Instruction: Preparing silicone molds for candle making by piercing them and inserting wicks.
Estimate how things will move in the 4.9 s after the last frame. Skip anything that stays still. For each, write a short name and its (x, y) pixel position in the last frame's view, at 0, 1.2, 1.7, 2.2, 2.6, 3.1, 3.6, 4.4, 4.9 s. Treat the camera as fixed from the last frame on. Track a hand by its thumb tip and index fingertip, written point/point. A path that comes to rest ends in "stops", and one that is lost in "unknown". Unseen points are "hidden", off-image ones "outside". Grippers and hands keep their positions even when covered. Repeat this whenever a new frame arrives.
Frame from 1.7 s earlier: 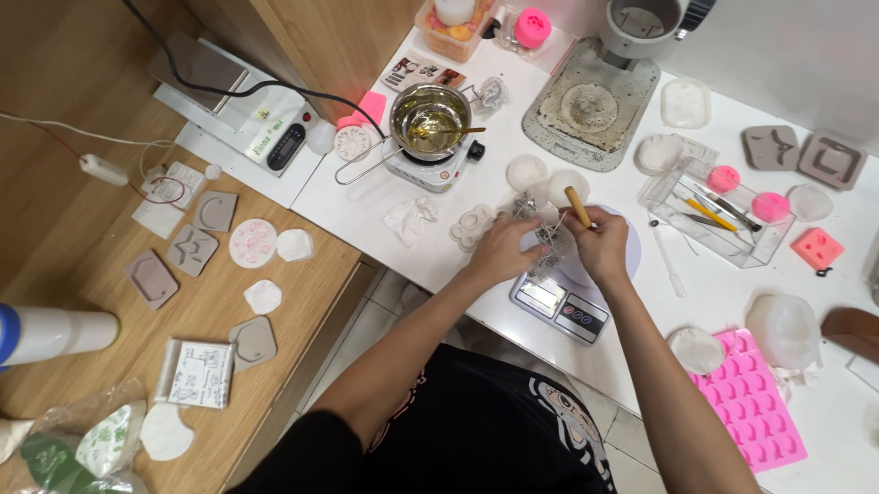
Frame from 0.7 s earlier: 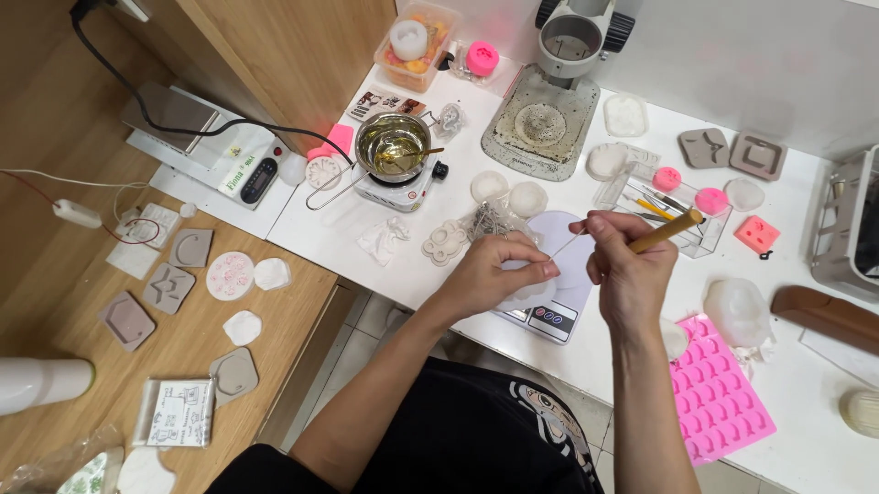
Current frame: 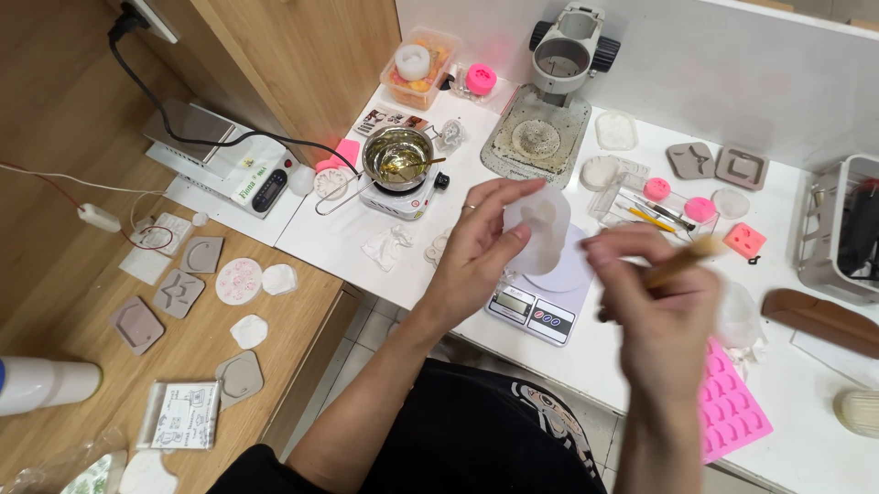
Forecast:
wooden-handled awl: (673, 266) (655, 272) (637, 309) (617, 350) (607, 326) (600, 335) (600, 332) (583, 333) (615, 330)
translucent white silicone mold: (537, 231) (572, 252) (567, 258) (590, 255) (593, 253) (591, 253) (587, 256) (582, 260) (579, 258)
left hand: (525, 235)/(540, 186) (524, 263)/(552, 227) (525, 270)/(554, 221) (551, 278)/(584, 224) (567, 281)/(598, 229) (544, 277)/(592, 228) stops
right hand: (595, 255)/(593, 253) (593, 247)/(590, 249) (618, 262)/(632, 258) (576, 289)/(586, 267) (591, 270)/(591, 262) (585, 288)/(587, 267) (589, 284)/(589, 264) (568, 281)/(578, 269) (586, 277)/(589, 271)

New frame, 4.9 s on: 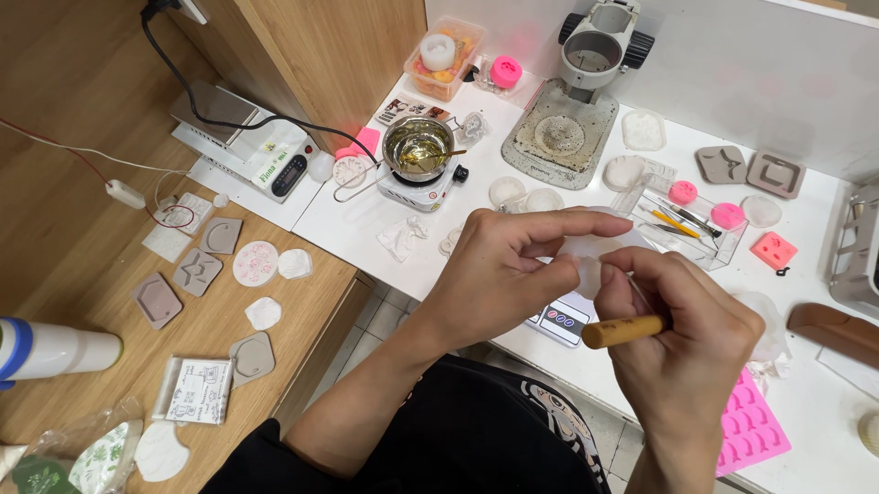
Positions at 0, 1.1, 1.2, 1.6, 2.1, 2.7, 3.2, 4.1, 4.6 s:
wooden-handled awl: (635, 329) (690, 233) (844, 237) (769, 335) (756, 285) (736, 324) (723, 320) (644, 387) (614, 370)
translucent white silicone mold: (602, 252) (606, 254) (615, 250) (651, 245) (620, 245) (618, 263) (613, 262) (595, 273) (570, 269)
left hand: (565, 276)/(617, 229) (558, 244)/(582, 200) (566, 248)/(602, 195) (590, 250)/(638, 194) (566, 249)/(614, 226) (562, 260)/(604, 220) (561, 260)/(604, 221) (531, 255)/(585, 215) (517, 249)/(565, 210)
right hand: (607, 274)/(611, 267) (685, 228)/(675, 234) (800, 236)/(771, 215) (731, 301)/(749, 302) (704, 255)/(728, 254) (707, 303)/(737, 300) (688, 301)/(717, 302) (611, 349)/(627, 349) (581, 333)/(596, 338)

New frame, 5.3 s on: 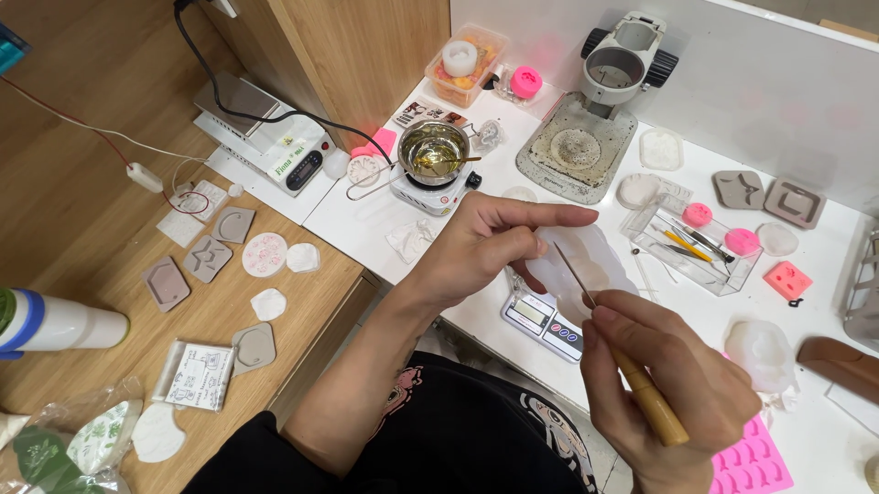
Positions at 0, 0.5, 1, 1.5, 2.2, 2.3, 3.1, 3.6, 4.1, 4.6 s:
wooden-handled awl: (618, 350) (606, 328) (607, 288) (587, 278) (608, 265) stops
translucent white silicone mold: (582, 272) (575, 258) (574, 234) (583, 222) (591, 215) (591, 215) (590, 220) (592, 219) stops
left hand: (537, 250)/(585, 219) (527, 249)/(569, 170) (553, 228)/(559, 198) (587, 217)/(596, 177) (576, 213)/(600, 167) (577, 218)/(601, 168) (584, 218)/(600, 172) (586, 218)/(601, 173) (592, 220)/(604, 174) (592, 220)/(606, 173)
right hand: (592, 326)/(601, 326) (583, 331)/(591, 291) (606, 306)/(627, 304) (580, 292)/(591, 288) (610, 280)/(614, 270) (608, 281)/(618, 267) (599, 281)/(603, 275) (599, 273)/(605, 272) stops

